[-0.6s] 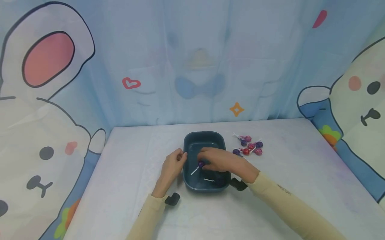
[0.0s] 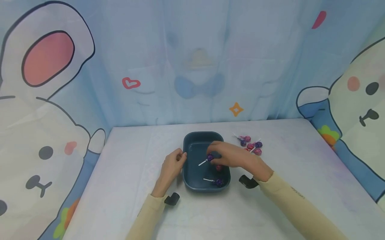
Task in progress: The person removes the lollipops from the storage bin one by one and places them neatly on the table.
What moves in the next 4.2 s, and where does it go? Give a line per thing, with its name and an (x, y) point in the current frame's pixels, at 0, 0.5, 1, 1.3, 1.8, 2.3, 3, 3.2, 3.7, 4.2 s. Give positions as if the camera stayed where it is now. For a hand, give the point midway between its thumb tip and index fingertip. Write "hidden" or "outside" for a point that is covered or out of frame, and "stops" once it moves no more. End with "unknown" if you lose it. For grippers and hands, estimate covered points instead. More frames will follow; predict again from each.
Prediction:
purple lollipop: (210, 157) (221, 154) (232, 153) (242, 154) (256, 156) (260, 159) stops
right hand: (219, 158) (230, 154) (241, 154) (250, 155) (264, 156) (267, 158) (266, 156) (263, 149) (251, 145) (234, 144)

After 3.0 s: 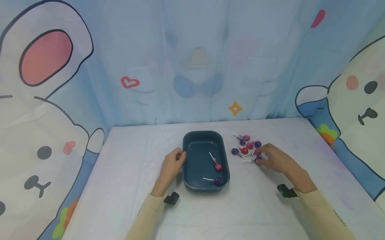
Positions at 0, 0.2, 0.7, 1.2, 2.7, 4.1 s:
pink lollipop: (218, 167) (218, 167) (218, 167) (218, 167) (214, 164) (217, 154)
right hand: (265, 156) (262, 149) (251, 144) (234, 143) (225, 165) (226, 154)

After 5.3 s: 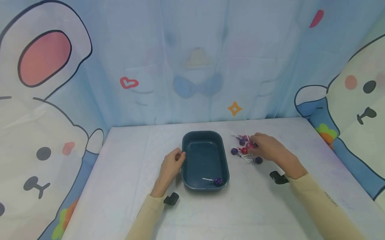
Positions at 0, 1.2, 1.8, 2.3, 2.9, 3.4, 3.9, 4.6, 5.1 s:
pink lollipop: (253, 145) (265, 152) (264, 153) hidden hidden hidden (264, 153) stops
right hand: (258, 147) (272, 153) (270, 151) (263, 145) (252, 141) (240, 142) (228, 151) (224, 175) (226, 178)

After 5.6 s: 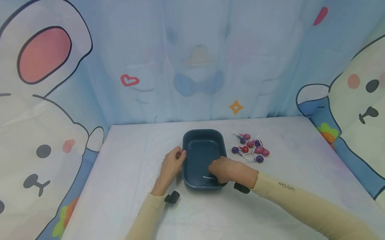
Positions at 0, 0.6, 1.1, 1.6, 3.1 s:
purple lollipop: (218, 179) (220, 162) (234, 147) (250, 141) (267, 145)
right hand: (227, 176) (228, 164) (243, 150) (258, 144) (275, 147)

